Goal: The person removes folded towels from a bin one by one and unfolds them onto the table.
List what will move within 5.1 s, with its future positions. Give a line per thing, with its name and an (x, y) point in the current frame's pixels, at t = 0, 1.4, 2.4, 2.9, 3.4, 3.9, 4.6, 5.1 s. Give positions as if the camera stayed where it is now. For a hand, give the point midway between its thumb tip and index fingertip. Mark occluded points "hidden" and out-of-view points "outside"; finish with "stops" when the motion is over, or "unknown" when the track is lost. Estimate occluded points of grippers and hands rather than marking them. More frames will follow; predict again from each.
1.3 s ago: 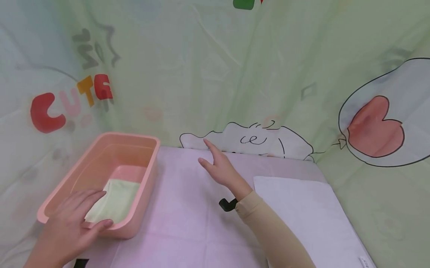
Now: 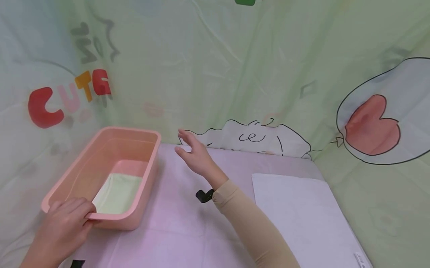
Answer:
pink plastic bin: (106, 176) (138, 177) (163, 181) stops
left hand: (107, 217) (141, 217) (163, 224) stops
right hand: (187, 138) (179, 126) (171, 135) (176, 157) (177, 171) (179, 178) (182, 181) (181, 184)

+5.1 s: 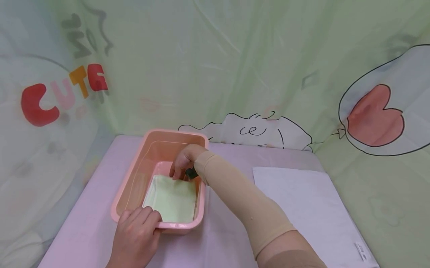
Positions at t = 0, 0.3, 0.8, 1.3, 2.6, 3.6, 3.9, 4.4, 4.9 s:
pink plastic bin: (163, 179) (163, 179) (163, 179) (163, 179) (163, 179) (159, 180) (156, 180) (143, 178) (130, 177)
light green towel: (171, 199) (171, 199) (172, 196) (172, 194) (168, 190) (164, 171) (168, 163) (177, 152) (195, 148)
left hand: (168, 222) (167, 222) (168, 222) (166, 222) (166, 223) (160, 222) (157, 221) (149, 221) (134, 221)
right hand: (182, 180) (182, 181) (185, 180) (181, 177) (173, 174) (169, 155) (174, 146) (185, 135) (202, 129)

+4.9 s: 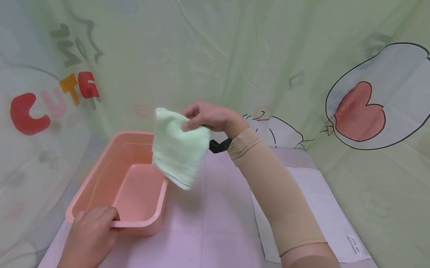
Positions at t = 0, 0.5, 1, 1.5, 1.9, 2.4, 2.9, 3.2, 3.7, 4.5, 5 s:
pink plastic bin: (122, 181) (108, 181) (97, 180) (88, 178) stops
light green towel: (179, 147) (191, 159) (190, 180) (172, 204) (154, 216) (161, 205) (164, 200) stops
left hand: (127, 224) (111, 227) (93, 225) (84, 222) (81, 223) (78, 222) (84, 223) (104, 215) (121, 208) (169, 217) (163, 220)
right hand: (191, 131) (203, 140) (199, 162) (180, 189) (170, 197) (181, 185) (182, 179) (182, 177) (182, 160) (173, 162) (169, 169)

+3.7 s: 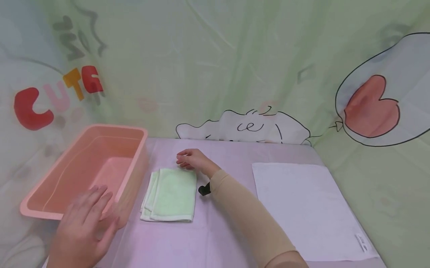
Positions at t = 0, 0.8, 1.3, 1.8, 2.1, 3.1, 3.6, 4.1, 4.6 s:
light green towel: (170, 195) (170, 195) (170, 195) (171, 195) (171, 196) (173, 195) (175, 196) (179, 196) (182, 199)
left hand: (126, 205) (175, 214) (168, 217) (166, 220) (166, 220) (171, 222) stops
right hand: (187, 157) (178, 158) (173, 165) (174, 173) (176, 172) (191, 169) (201, 172) (215, 176) (231, 180)

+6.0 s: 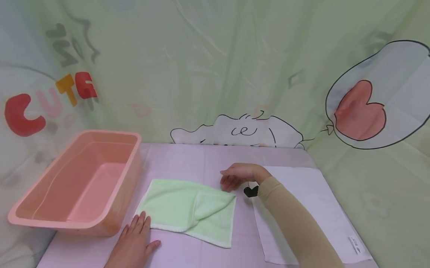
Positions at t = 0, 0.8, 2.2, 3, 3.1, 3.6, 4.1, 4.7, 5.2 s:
light green towel: (188, 211) (188, 211) (188, 211) (185, 213) (184, 213) (179, 214) (173, 213) stops
left hand: (165, 229) (175, 231) (173, 211) (171, 195) (171, 193) (172, 186) (175, 179) stops
right hand: (232, 179) (221, 188) (223, 198) (219, 207) (218, 209) (212, 214) (205, 222) (203, 224) (205, 219)

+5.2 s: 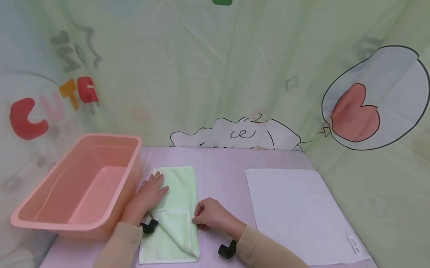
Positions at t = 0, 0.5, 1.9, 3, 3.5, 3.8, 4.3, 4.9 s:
light green towel: (172, 213) (172, 212) (172, 212) (172, 214) (173, 214) (174, 213) (176, 214) (183, 213)
left hand: (175, 181) (170, 199) (166, 234) (168, 234) (168, 234) (169, 235) (173, 235) (173, 235)
right hand: (205, 220) (195, 199) (161, 215) (166, 207) (176, 199) (185, 195) (197, 191) (214, 190)

